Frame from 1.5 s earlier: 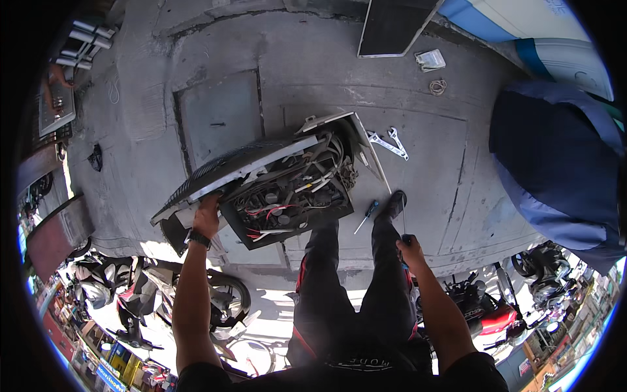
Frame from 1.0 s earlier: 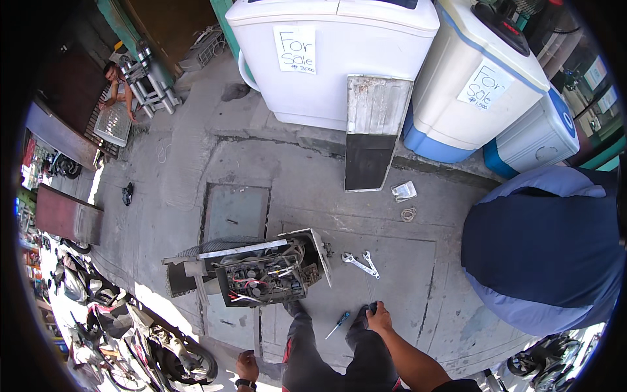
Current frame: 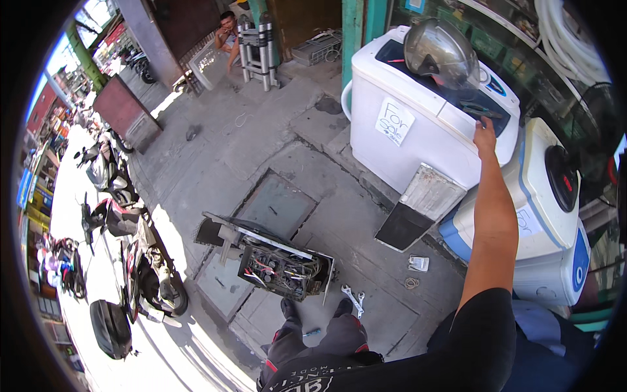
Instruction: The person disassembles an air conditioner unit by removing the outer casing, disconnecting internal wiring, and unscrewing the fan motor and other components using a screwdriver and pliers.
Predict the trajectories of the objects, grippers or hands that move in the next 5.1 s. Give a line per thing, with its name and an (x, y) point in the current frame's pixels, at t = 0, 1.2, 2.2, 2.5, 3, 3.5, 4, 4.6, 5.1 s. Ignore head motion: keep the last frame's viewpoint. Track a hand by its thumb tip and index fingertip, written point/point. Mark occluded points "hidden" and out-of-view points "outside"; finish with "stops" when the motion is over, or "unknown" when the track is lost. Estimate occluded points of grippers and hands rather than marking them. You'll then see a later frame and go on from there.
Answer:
dark-handled pliers: (477, 110) (365, 231) hidden hidden hidden hidden hidden (247, 251) (243, 244)
left hand: (258, 374)/(260, 374) (222, 361)/(224, 363) (186, 315)/(187, 317) (189, 314)/(190, 315) (184, 306)/(184, 307) (179, 280)/(179, 282) (156, 293)/(154, 292) (236, 256)/(235, 262) (236, 253)/(239, 261)
right hand: (477, 121)/(482, 118) (392, 242)/(405, 224) outside outside (302, 390)/outside outside (225, 389)/outside (240, 257)/(240, 257) (240, 248)/(242, 249)

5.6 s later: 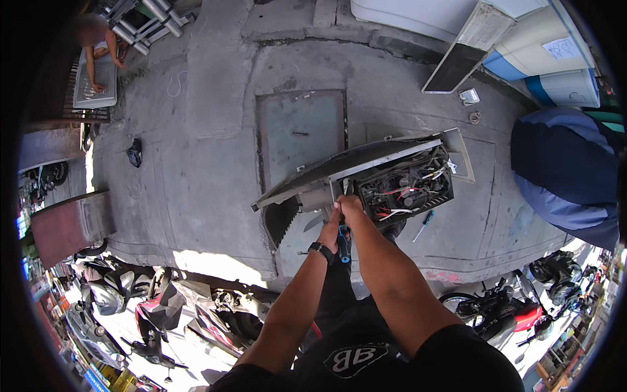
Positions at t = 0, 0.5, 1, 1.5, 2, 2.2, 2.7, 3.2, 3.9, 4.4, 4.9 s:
long screwdriver with blue and black handle: (340, 225) (345, 217) (347, 230) (353, 187) (353, 190) (353, 190) (350, 187) (349, 187) (348, 188) (352, 190) (352, 191)
dark-handled pliers: (349, 193) (354, 200) (356, 211) (360, 209) (359, 214) (358, 208) (358, 212) (362, 217) (364, 219) (360, 206) (366, 217)
left hand: (335, 204)/(347, 219) (350, 209)/(353, 217) (363, 223)/(359, 229) (347, 197)/(344, 182) (345, 200)/(344, 189) (345, 200)/(344, 190) (348, 194)/(344, 186) (348, 193)/(344, 185) (349, 193)/(345, 183) (347, 198)/(344, 190) (349, 199)/(345, 189)
right hand: (340, 200)/(341, 204) (343, 207)/(344, 213) (349, 215)/(348, 220) (351, 215)/(354, 218) (348, 212)/(353, 213) (349, 212)/(358, 215) (349, 214)/(355, 228) (349, 205)/(353, 212) (355, 216)/(359, 222) (352, 214)/(355, 221) (358, 220)/(361, 222)

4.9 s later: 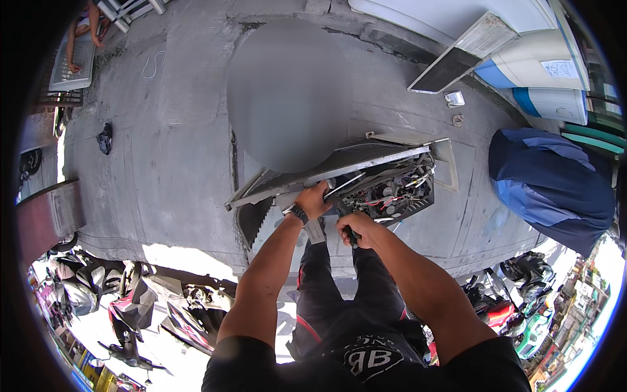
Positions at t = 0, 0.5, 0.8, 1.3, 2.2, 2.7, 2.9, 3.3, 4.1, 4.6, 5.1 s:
dark-handled pliers: (347, 221) (344, 222) (342, 215) (341, 216) (335, 214) (340, 215) stops
right hand: (338, 224)/(341, 227) (340, 220)/(337, 215) (335, 220)/(332, 212) (334, 220)/(337, 218) (327, 228)/(328, 224) (330, 225)/(332, 223) (330, 227)/(331, 224) (332, 227)/(333, 223) (335, 225)/(336, 229) (330, 220)/(335, 224) (334, 231)/(340, 231)

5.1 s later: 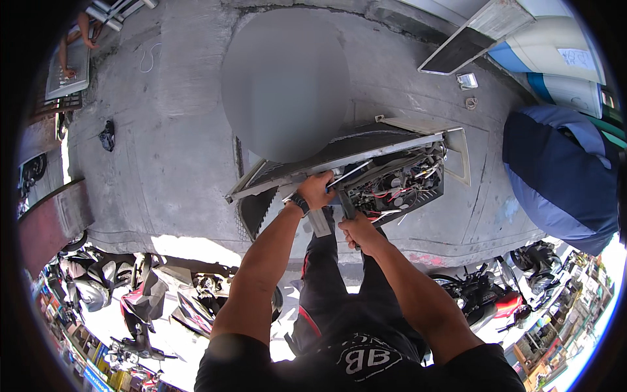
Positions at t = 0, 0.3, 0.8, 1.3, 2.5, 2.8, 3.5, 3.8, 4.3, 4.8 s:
long screwdriver with blue and black handle: (333, 183) (337, 182) (332, 181) (327, 174) (423, 103) (449, 85) (399, 219) (437, 222) (433, 231) (442, 220)
dark-handled pliers: (349, 210) (348, 216) (344, 208) (359, 229) (468, 273) (482, 257) (495, 220) (475, 191) (454, 163) (457, 139)
left hand: (332, 190)/(329, 181) (336, 190)/(332, 181) (331, 191)/(329, 181) (326, 183)/(322, 176) (433, 115)/(420, 110) (432, 141)/(423, 135) (409, 222)/(402, 220) (448, 223)/(440, 222) (444, 234)/(438, 230) (454, 217)/(447, 220)
right hand: (339, 225)/(346, 224) (343, 227)/(349, 230) (337, 216)/(341, 218) (354, 248)/(352, 238) (455, 267)/(455, 264) (467, 260)/(467, 254) (476, 224)/(477, 227) (459, 199)/(461, 200) (444, 169)/(446, 169) (458, 222)/(449, 217)

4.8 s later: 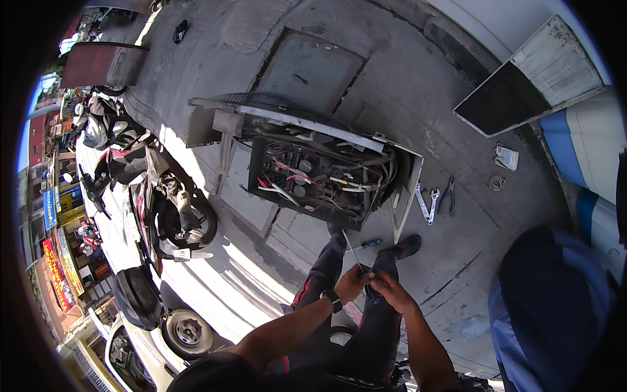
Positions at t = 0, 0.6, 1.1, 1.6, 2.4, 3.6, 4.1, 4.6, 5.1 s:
long screwdriver with blue and black handle: (360, 267) (386, 252) (387, 224) (387, 205) (402, 196) (402, 202) (400, 203) (404, 221) (371, 241)
electrical control box with wiring: (309, 182) (309, 181) (309, 182) (307, 183) (328, 171) (340, 168) (334, 165) (335, 159) (331, 149)
left hand: (372, 273)/(367, 272) (271, 199)/(297, 193) (281, 199)/(295, 189) (278, 198)/(292, 188) (291, 200)/(307, 192) (325, 206)/(322, 197) (322, 204)/(315, 195) (327, 188)/(320, 177) (323, 182)/(315, 171)
right hand: (374, 283)/(372, 271) (382, 269)/(382, 267) (371, 243)/(378, 242) (367, 215)/(385, 211) (382, 216)/(396, 196) (385, 217)/(399, 203) (384, 217)/(396, 205) (384, 224)/(395, 216) (358, 251)/(365, 245)

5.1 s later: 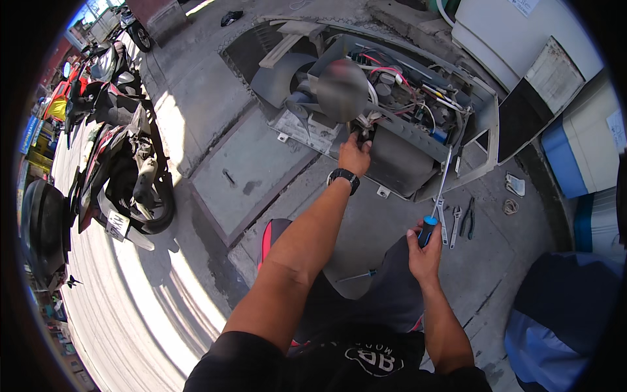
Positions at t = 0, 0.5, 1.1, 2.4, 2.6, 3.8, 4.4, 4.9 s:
long screwdriver with blue and black handle: (434, 211) (393, 206) (379, 191) (423, 246) (426, 249) (434, 257) hidden hidden
left hand: (369, 143)/(360, 131) (368, 132)/(362, 134) (365, 135)/(355, 134) (369, 130)/(357, 133) (377, 128)/(364, 129) (368, 136)/(361, 119) (371, 152)/(371, 142) (372, 139)/(366, 129)
right hand: (412, 231)/(422, 222) (385, 231)/(388, 225) (374, 208)/(374, 207) (421, 258)/(427, 257) (422, 261)/(429, 258) (428, 265)/(437, 261) (400, 181)/(401, 176) (395, 133)/(396, 135)

